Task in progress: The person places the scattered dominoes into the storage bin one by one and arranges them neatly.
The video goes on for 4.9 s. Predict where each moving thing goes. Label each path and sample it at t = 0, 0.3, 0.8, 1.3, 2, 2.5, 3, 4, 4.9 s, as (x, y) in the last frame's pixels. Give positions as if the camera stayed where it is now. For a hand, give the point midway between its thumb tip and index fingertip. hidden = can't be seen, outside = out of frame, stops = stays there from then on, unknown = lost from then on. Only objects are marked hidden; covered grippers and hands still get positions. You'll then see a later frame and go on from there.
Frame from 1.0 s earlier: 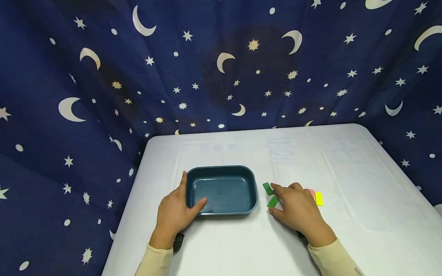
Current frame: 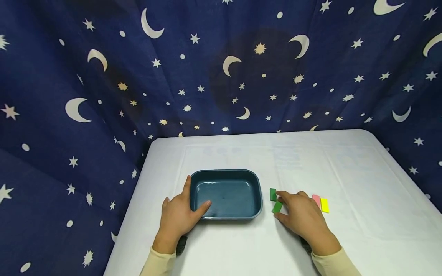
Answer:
light green domino: (277, 207) (277, 207) (276, 206) (275, 206) (275, 197) (266, 178) (235, 171) (201, 184) (202, 190)
right hand: (284, 205) (284, 205) (283, 205) (282, 204) (282, 196) (273, 177) (241, 170) (207, 185) (208, 192)

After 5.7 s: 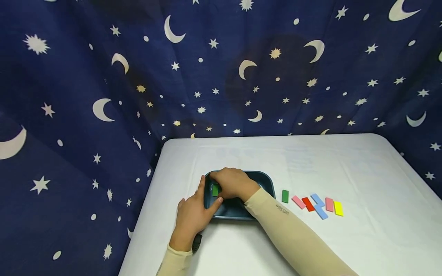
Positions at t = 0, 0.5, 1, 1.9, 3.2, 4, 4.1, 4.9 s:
dark green domino: (285, 196) (285, 196) (285, 196) (285, 196) (287, 197) (286, 195) (287, 194) (284, 176)
right hand: (221, 191) (242, 181) (283, 176) (296, 194) (297, 196) (296, 194) (296, 193) (293, 176)

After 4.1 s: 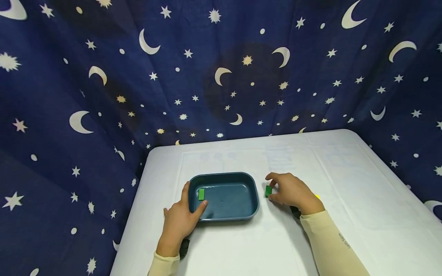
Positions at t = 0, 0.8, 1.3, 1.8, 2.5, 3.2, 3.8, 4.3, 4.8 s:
dark green domino: (268, 191) (263, 174) (245, 168) (224, 170) (206, 182) (204, 191) stops
right hand: (275, 189) (270, 173) (251, 166) (230, 170) (212, 182) (211, 192) stops

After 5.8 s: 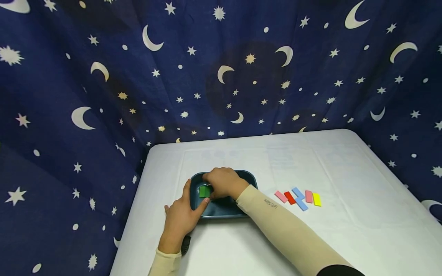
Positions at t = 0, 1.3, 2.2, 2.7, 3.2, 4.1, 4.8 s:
right hand: (213, 192) (277, 180) (289, 189) (288, 193) stops

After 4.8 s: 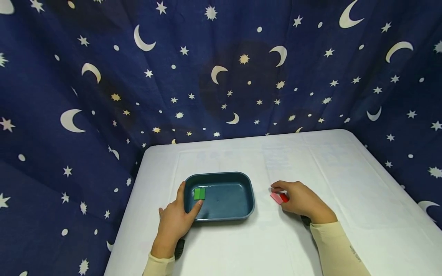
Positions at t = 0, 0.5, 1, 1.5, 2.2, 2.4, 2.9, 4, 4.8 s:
pink domino: (276, 198) (274, 198) (273, 197) (271, 196) (268, 192) (266, 186) (252, 170) (201, 178) (205, 191)
right hand: (285, 196) (283, 195) (282, 194) (279, 193) (275, 190) (273, 184) (258, 170) (209, 179) (213, 191)

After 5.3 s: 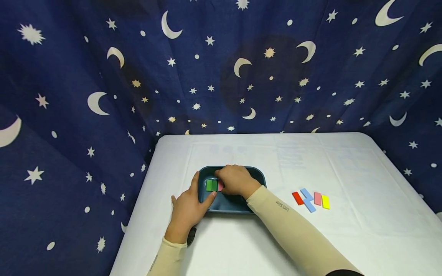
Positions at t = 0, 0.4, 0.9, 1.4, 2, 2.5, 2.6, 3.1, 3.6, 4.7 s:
right hand: (229, 186) (227, 187) (227, 187) (234, 180) (285, 176) (304, 187) (305, 188) (307, 195) stops

